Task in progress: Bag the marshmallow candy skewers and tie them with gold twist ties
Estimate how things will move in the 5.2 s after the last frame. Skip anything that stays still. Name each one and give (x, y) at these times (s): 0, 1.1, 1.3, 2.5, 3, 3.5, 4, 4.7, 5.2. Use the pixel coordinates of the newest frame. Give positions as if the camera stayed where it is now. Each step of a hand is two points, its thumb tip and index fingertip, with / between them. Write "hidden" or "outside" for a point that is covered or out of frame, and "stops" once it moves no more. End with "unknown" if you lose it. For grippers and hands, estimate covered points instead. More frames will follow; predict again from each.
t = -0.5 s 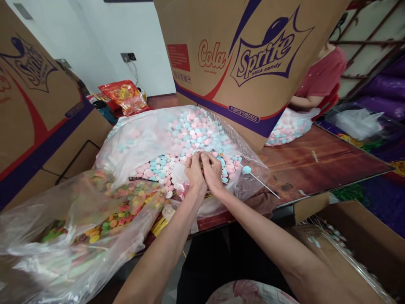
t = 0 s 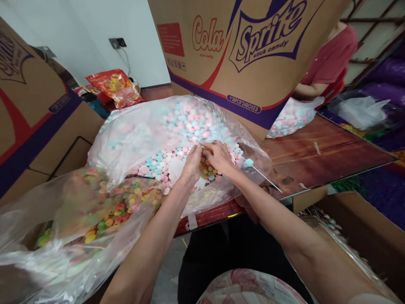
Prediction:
clear plastic bag of gummy rings: (95, 218) (67, 240) (65, 245) (57, 243) (57, 243) (57, 243) (57, 243) (68, 243) outside
handful of gummy rings: hidden hidden hidden (103, 218) (156, 188) (204, 161) (198, 164) hidden hidden
left hand: (203, 142)/(204, 147) (74, 256)/(83, 242) (79, 228)/(83, 217) (85, 192)/(92, 192) (81, 192)/(92, 192) (196, 133)/(207, 145) (150, 185)/(161, 182) (98, 265)/(111, 257) (78, 284)/(101, 276)
right hand: (207, 149)/(202, 143) (112, 232)/(99, 229) (103, 219)/(98, 200) (87, 193)/(97, 193) (75, 193)/(76, 185) (207, 142)/(204, 142) (192, 160)/(188, 156) (147, 197)/(149, 205) (111, 248)/(81, 239)

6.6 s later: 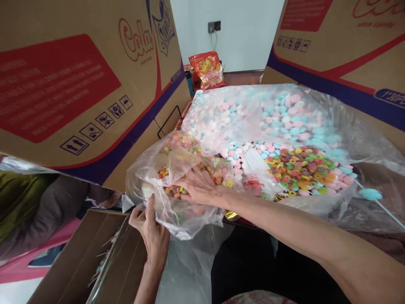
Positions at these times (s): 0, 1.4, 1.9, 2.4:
clear plastic bag of gummy rings: (178, 182) hidden (176, 170) (183, 173)
handful of gummy rings: (184, 186) (300, 137) (301, 153) hidden
right hand: (180, 195)/(174, 184) (288, 134)/(281, 131) (284, 158)/(296, 147) (300, 184)/(296, 169)

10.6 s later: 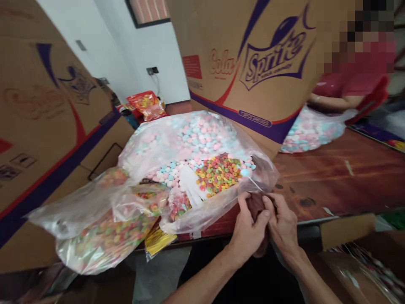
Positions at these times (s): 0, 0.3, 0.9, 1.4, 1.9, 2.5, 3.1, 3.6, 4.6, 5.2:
clear plastic bag of gummy rings: (108, 224) (108, 224) (108, 224) (108, 224) (108, 224) (108, 224) (109, 217) (113, 218) (105, 216) (105, 216)
white skewer with blue marshmallow: (249, 178) (249, 178) (249, 178) (257, 167) (244, 171) (235, 184) (235, 185) (228, 186) (225, 196) (226, 196)
brown cloth: (258, 211) (261, 210) (266, 209) (276, 198) stops

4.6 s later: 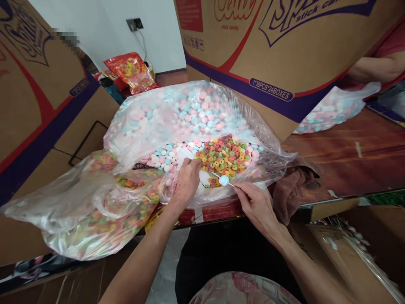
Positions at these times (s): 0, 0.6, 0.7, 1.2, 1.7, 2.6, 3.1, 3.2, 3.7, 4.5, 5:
white skewer with blue marshmallow: (228, 183) (230, 184) (229, 184) (218, 185) (213, 187) (219, 185) (220, 184) (224, 182) (223, 185) (222, 193) (220, 193)
red gummy ring: hidden hidden hidden (201, 172) (200, 179) (211, 178) (212, 176) (216, 176) (215, 178) (216, 185) (214, 184)
left hand: (196, 167)/(202, 165) (199, 168)/(203, 163) (198, 170)/(202, 163) (205, 174)/(201, 167) (201, 175)/(195, 173) (163, 164)/(167, 161) (169, 159)/(172, 158) (168, 160)/(172, 155) (171, 163)/(176, 161) (205, 176)/(202, 166) (204, 180)/(206, 170)
right hand: (237, 188)/(231, 187) (238, 189)/(231, 189) (239, 188)/(231, 190) (227, 188)/(217, 188) (215, 194)/(211, 198) (219, 187)/(220, 196) (221, 184)/(223, 194) (223, 184)/(226, 194) (224, 187)/(226, 196) (227, 196)/(226, 206) (223, 196)/(224, 207)

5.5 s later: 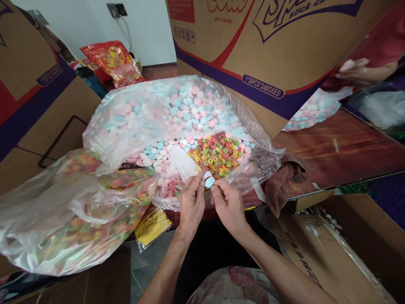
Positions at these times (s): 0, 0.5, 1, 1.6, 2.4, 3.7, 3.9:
white skewer with blue marshmallow: (211, 184) (237, 174) (231, 178) (221, 185) (221, 182) (216, 188) (216, 187)
red gummy ring: (208, 179) (234, 167) (227, 172) (215, 179) (217, 177) (211, 183) (211, 182)
pink and blue marshmallow: (207, 176) (231, 161) (224, 167) (211, 175) (213, 173) (207, 178) (208, 177)
left hand: (204, 181)/(206, 170) (206, 166)/(211, 160) (210, 163)/(215, 160) (202, 166)/(202, 162) (199, 163)/(201, 167) (159, 149)/(163, 143) (159, 153)/(164, 146)
right hand: (214, 185)/(214, 196) (240, 177)/(237, 185) (234, 182)/(232, 191) (228, 189)/(220, 187) (223, 184)/(225, 196) (219, 189)/(219, 197) (220, 189)/(219, 197)

